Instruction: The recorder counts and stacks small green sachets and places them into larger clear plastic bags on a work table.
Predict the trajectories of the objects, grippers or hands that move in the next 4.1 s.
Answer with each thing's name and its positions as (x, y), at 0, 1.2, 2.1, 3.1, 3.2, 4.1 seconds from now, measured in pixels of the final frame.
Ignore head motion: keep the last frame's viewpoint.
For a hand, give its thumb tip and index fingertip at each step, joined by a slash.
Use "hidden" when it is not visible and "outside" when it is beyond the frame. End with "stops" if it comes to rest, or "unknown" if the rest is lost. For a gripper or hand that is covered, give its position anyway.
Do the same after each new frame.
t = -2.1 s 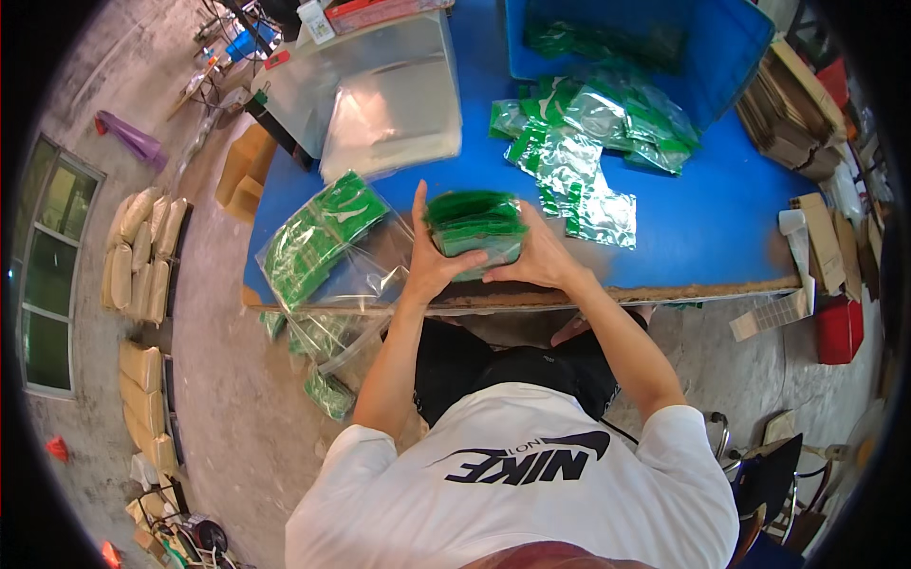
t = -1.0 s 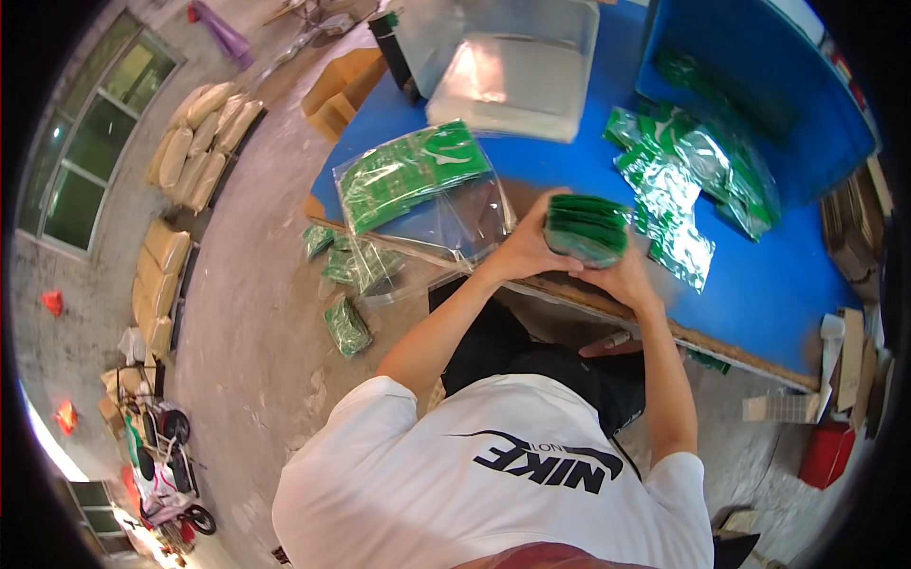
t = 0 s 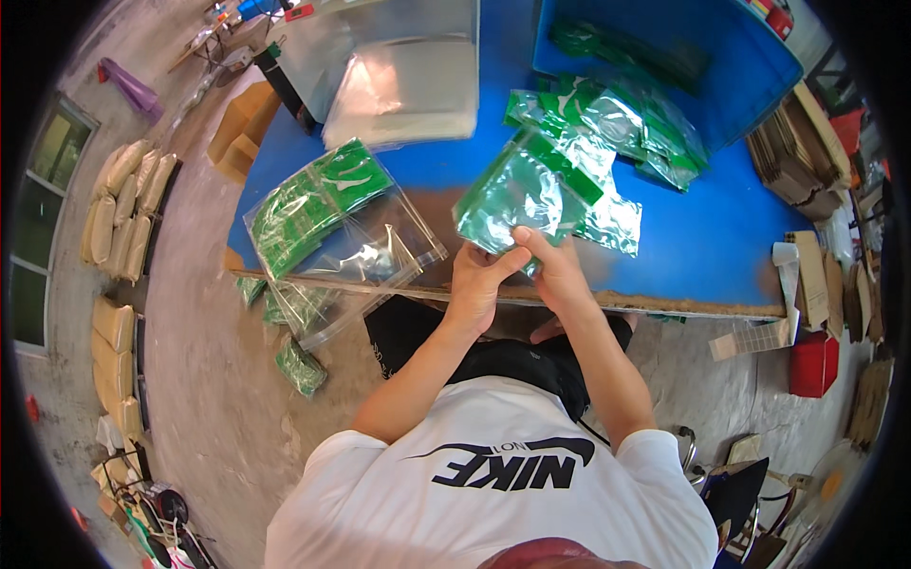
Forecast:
stack of green sachets: (525, 196) (505, 254) (356, 251) hidden hidden hidden
large clear plastic bag with green sachets: (339, 229) (328, 225) (374, 217) (413, 208) (415, 208) (436, 229)
left hand: (528, 255)/(507, 216) (387, 256)/(392, 205) (371, 182)/(365, 174) (355, 193)/(350, 181) (359, 204)/(352, 182) (399, 195)/(389, 171)
right hand: (516, 231)/(531, 197) (521, 235)/(515, 228) (327, 195)/(325, 193) (421, 180)/(419, 176) (408, 189)/(417, 186) (477, 181)/(486, 202)

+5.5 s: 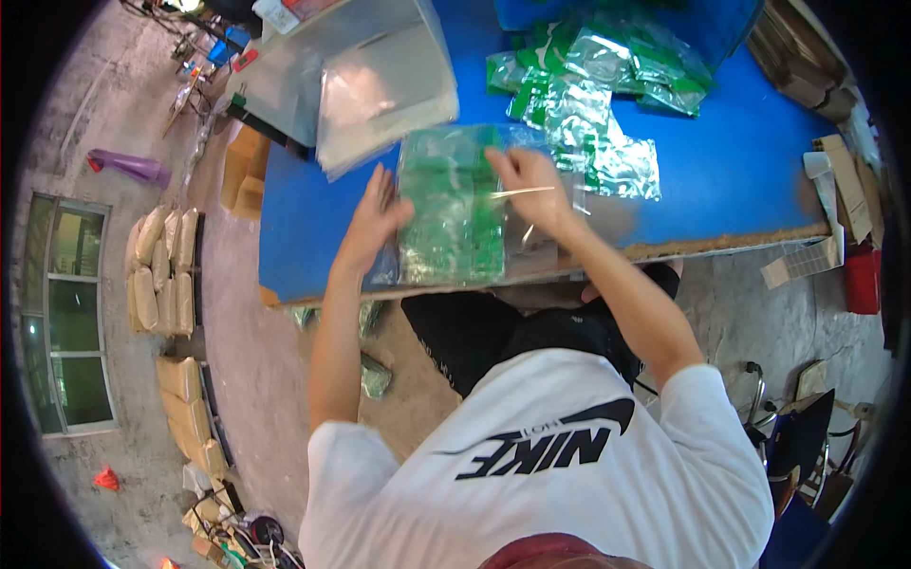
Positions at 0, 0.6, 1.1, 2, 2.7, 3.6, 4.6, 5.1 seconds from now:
large clear plastic bag with green sachets: (464, 206) (465, 225) (432, 224) (383, 223) stops
stack of green sachets: hidden hidden hidden hidden hidden hidden (523, 269) (498, 264)
left hand: (413, 199)/(382, 169) (406, 217)/(386, 174) (425, 242)/(413, 179) (660, 401)/(691, 375) (673, 428)/(677, 433) (530, 289)/(549, 301) (535, 284)/(538, 274) (508, 293)/(505, 279)
right hand: (484, 161)/(503, 182) (494, 299)/(498, 297) (639, 270)/(632, 236) (663, 103)/(672, 94) (623, 48)/(638, 42) (541, 208)/(550, 165) (602, 261)/(595, 225) (553, 267)/(544, 245)

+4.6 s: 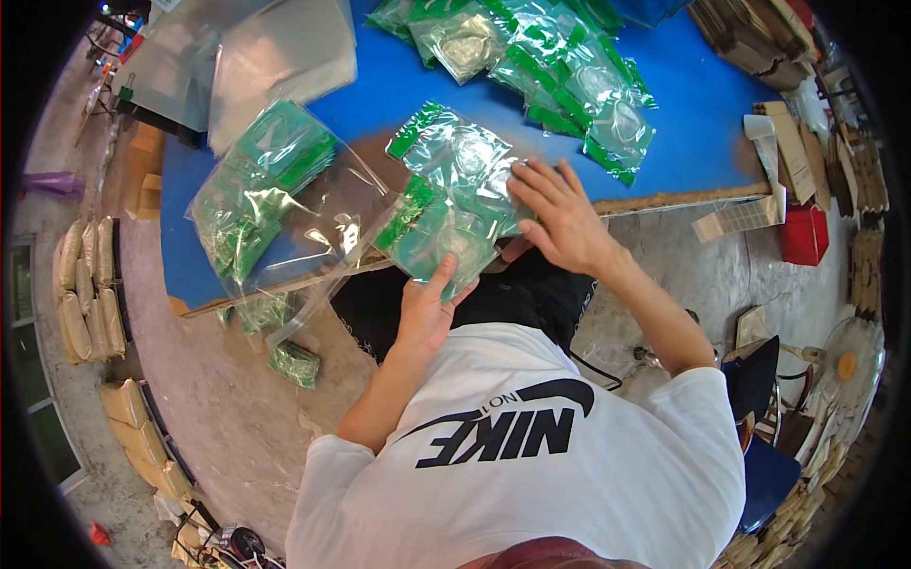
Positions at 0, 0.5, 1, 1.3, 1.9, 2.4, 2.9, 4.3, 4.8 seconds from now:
stack of green sachets: (436, 240) (407, 238) (400, 251) (415, 242) (462, 243) (438, 241) (410, 238) (449, 246) (441, 244)
clear sachet with green header: (619, 142) (619, 142) (619, 142) (619, 142) (538, 162) hidden hidden hidden hidden
left hand: (449, 256)/(452, 244) (422, 268)/(417, 252) (418, 279)/(412, 258) (427, 279)/(424, 256) (465, 278)/(474, 256) (434, 277)/(437, 253) (418, 278)/(417, 253) (453, 278)/(463, 260) (448, 279)/(450, 256)
right hand: (521, 225)/(511, 187) (467, 236)/(455, 213) (448, 163)/(459, 120) (504, 222)/(500, 208) (550, 180)/(546, 171) (506, 69)/(532, 32) (506, 151)/(524, 104) (509, 234)/(512, 204) (505, 227)/(496, 200)

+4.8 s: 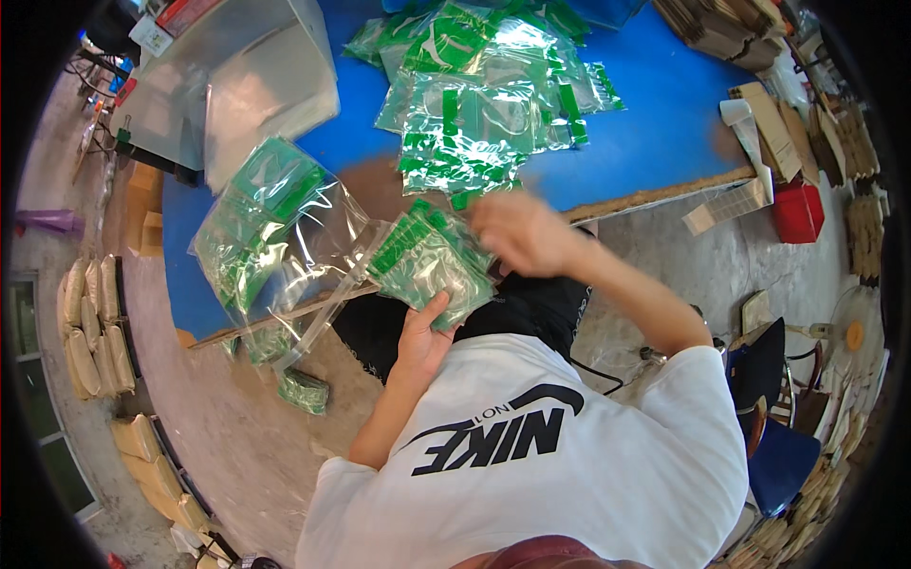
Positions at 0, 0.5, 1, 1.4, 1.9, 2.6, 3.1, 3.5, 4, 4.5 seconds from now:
stack of green sachets: (431, 263) (417, 278) (415, 276) (415, 277) (419, 283) (423, 273) (419, 278) (423, 273) (428, 271) (410, 276)
left hand: (440, 296)/(441, 274) (427, 316)/(428, 288) (421, 308)/(426, 285) (424, 310)/(427, 285) (424, 321)/(422, 291) (417, 320)/(416, 287) (422, 317)/(422, 288) (424, 308)/(426, 282) (430, 312)/(428, 285) (419, 315)/(418, 290)
right hand: (489, 241)/(478, 216) (487, 205)/(486, 154) (475, 187)/(469, 141) (482, 263)/(464, 235) (488, 283)/(463, 244) (388, 138)/(415, 94) (487, 223)/(495, 176) (508, 192)/(523, 166) (442, 152)/(443, 114) (426, 172)/(417, 136)

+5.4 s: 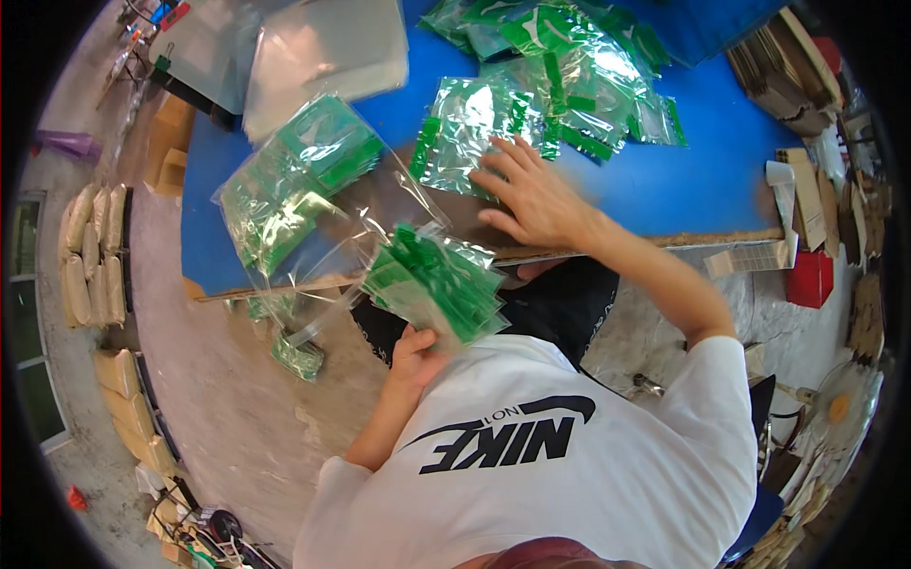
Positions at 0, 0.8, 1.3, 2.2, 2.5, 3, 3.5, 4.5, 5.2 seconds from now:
stack of green sachets: (434, 284) (439, 278) (445, 284) (445, 292) (437, 266) (419, 276) (425, 265) (449, 257) (458, 265)
clear sachet with green header: hidden hidden hidden (494, 131) (448, 235) hidden hidden hidden hidden
left hand: (430, 330)/(436, 294) (434, 319)/(441, 288) (441, 335)/(448, 295) (431, 351)/(445, 306) (433, 322)/(450, 287) (406, 334)/(417, 298) (415, 319)/(418, 287) (448, 301)/(449, 273) (446, 306)/(454, 276)
right hand: (483, 216)/(475, 171) (456, 120)/(473, 110) (520, 254)/(485, 247) (499, 119)/(522, 109) (493, 240)/(495, 257) (486, 235)/(503, 216) (503, 260)/(496, 258) (544, 196)/(533, 206) (518, 56)/(546, 23)

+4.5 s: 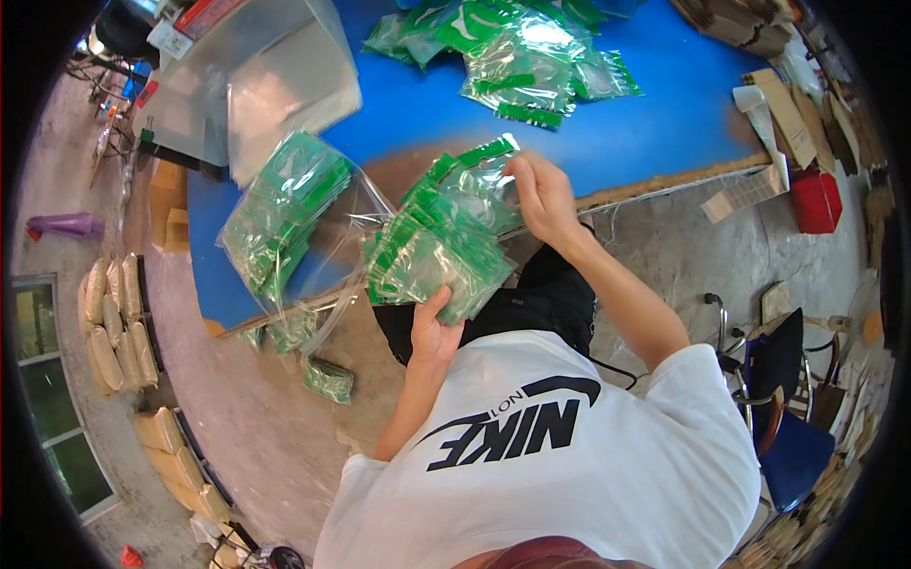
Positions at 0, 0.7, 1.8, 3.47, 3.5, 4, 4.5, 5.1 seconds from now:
stack of green sachets: (438, 249) (449, 255) (426, 252) (453, 244) (451, 240) (379, 146) (416, 159) (420, 152)
left hand: (443, 290)/(442, 265) (443, 296)/(449, 266) (413, 294)/(424, 266) (432, 300)/(454, 262) (428, 299)/(451, 260) (418, 207)/(380, 163) (440, 205)/(371, 136) (447, 198)/(373, 129)
right hand: (509, 171)/(503, 184) (463, 49)/(483, 11) (504, 184)/(510, 170) (614, 106)/(607, 107) (595, 123)/(587, 123) (444, 208)/(451, 111) (444, 208)/(449, 134) (451, 206)/(438, 128)

